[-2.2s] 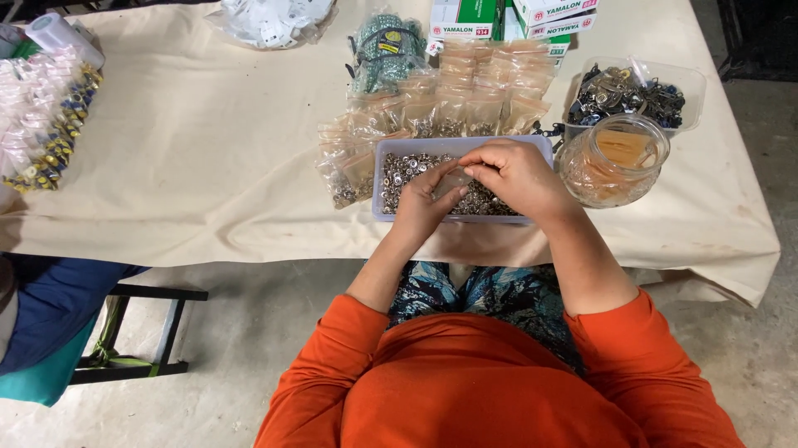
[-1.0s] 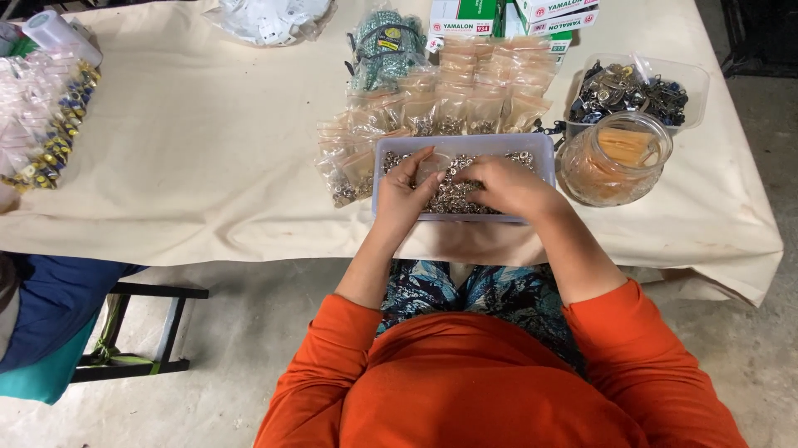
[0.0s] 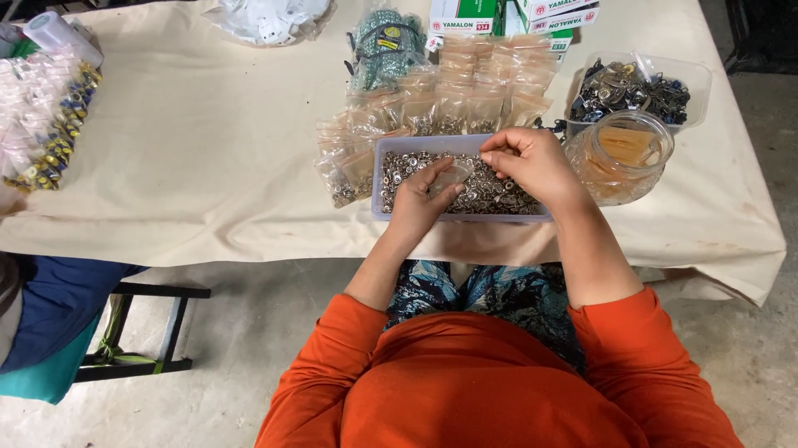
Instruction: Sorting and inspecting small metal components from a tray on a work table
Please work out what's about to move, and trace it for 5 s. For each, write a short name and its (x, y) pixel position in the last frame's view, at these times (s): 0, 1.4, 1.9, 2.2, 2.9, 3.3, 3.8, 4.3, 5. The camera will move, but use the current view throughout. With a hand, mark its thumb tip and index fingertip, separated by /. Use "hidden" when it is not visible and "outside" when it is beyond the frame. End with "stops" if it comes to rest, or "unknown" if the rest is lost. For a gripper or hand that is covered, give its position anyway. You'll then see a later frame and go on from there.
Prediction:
right hand: (487, 159)/(483, 152) (488, 180)/(486, 170) (484, 179)/(479, 173) (483, 163)/(479, 154) (469, 170)/(458, 161) (461, 168)/(453, 161) (501, 209)/(508, 201) (490, 169)/(482, 163) (471, 168)/(466, 161)

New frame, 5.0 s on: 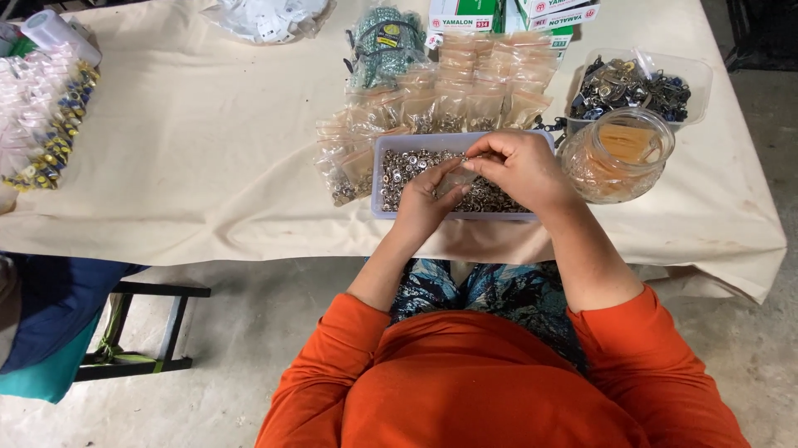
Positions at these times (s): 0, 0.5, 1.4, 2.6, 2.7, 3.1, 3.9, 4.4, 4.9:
small clear zip bag: (455, 180) (440, 172) (449, 174) (451, 180) (451, 180) (438, 169) (453, 176) (455, 175) (461, 174)
left hand: (467, 191)/(460, 160) (456, 182)/(447, 153) (461, 186)/(453, 157) (468, 188)/(462, 158) (469, 185)/(462, 158) (451, 178)/(443, 151) (466, 187)/(460, 158) (466, 188)/(459, 158) (465, 194)/(460, 150)
right hand: (471, 165)/(466, 159) (476, 203)/(465, 181) (488, 154)/(478, 146) (468, 165)/(458, 162) (464, 169)/(455, 162) (478, 202)/(474, 187) (476, 158)/(470, 153) (478, 151)/(471, 146) (469, 188)/(457, 157)

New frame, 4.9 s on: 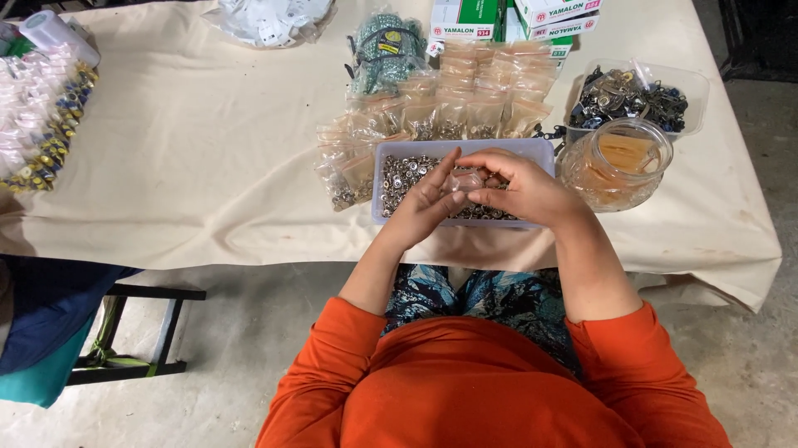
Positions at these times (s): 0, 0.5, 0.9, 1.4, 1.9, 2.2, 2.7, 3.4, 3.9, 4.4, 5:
small clear zip bag: (465, 182) (476, 180) (473, 199) (298, 116) (310, 104) (320, 103) (337, 104) stops
small clear zip bag: hidden hidden hidden hidden hidden hidden hidden hidden (642, 126) (476, 215) (483, 224)
left hand: (467, 201)/(462, 157) (475, 201)/(479, 171) (479, 212)/(486, 184) (288, 126)/(295, 114) (295, 118)/(305, 107) (315, 117)/(322, 122) (299, 101)/(313, 104) (407, 169)/(423, 147) (478, 215)/(497, 203) (461, 190)/(492, 189) (486, 211)/(490, 200)
right hand: (471, 195)/(460, 164) (485, 172)/(493, 140) (479, 199)/(479, 197) (533, 224)/(523, 208) (546, 253)/(534, 237) (554, 251)/(542, 232) (643, 203)/(637, 185) (624, 151)/(637, 155) (674, 128)/(675, 131) (483, 253)/(488, 249) (496, 220)/(488, 207)

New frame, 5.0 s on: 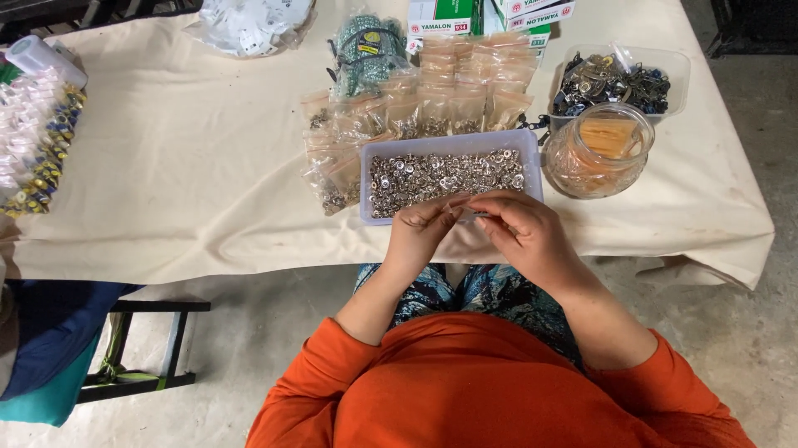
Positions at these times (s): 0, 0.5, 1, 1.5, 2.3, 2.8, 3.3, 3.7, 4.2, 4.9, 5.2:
small clear zip bag: (466, 221) (476, 251) (456, 288) (437, 262) (382, 199) (397, 174) (430, 179) stops
left hand: (470, 208)/(473, 196) (482, 245)/(496, 229) (467, 299)/(488, 268) (452, 263)/(465, 238) (375, 190)/(383, 162) (411, 184)/(400, 150) (445, 192)/(436, 157) (447, 192)/(437, 157) (450, 188)/(438, 155) (453, 187)/(443, 155) (457, 187)/(448, 155)
right hand: (478, 217)/(469, 204) (482, 253)/(474, 254) (462, 290)/(488, 305) (481, 214)/(471, 206) (405, 206)/(413, 197) (464, 169)/(461, 167) (463, 165)/(455, 155) (456, 161)/(446, 152) (455, 159)/(446, 152) (455, 158)/(445, 157) (447, 165)/(438, 165)

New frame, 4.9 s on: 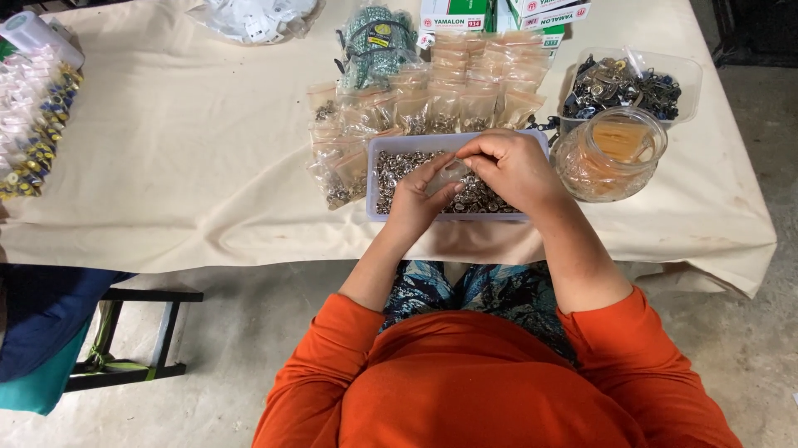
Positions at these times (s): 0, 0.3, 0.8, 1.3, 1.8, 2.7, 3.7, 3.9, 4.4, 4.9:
right hand: (468, 157)/(459, 155) (460, 164)/(451, 163) (475, 198)/(468, 180) (484, 156)/(480, 145) (469, 158)/(464, 147) (477, 157)/(470, 152) (481, 157)/(474, 149) (465, 162)/(455, 157) (468, 154)/(461, 146) (470, 156)/(464, 144)

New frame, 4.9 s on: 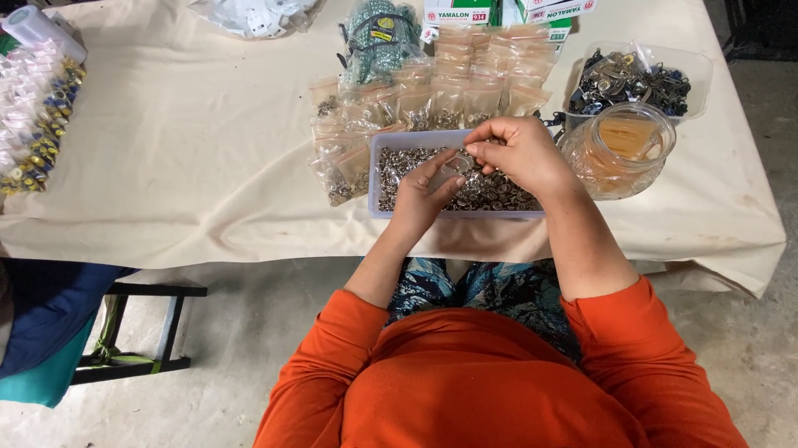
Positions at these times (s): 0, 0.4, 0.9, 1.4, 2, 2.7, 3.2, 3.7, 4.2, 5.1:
right hand: (474, 153)/(468, 140) (467, 162)/(455, 154) (462, 158)/(453, 158) (479, 180)/(468, 163) (486, 162)/(482, 152) (476, 157)/(471, 153) (464, 169)/(462, 158) (486, 198)/(483, 182) (490, 158)/(481, 150) (468, 154)/(455, 143)

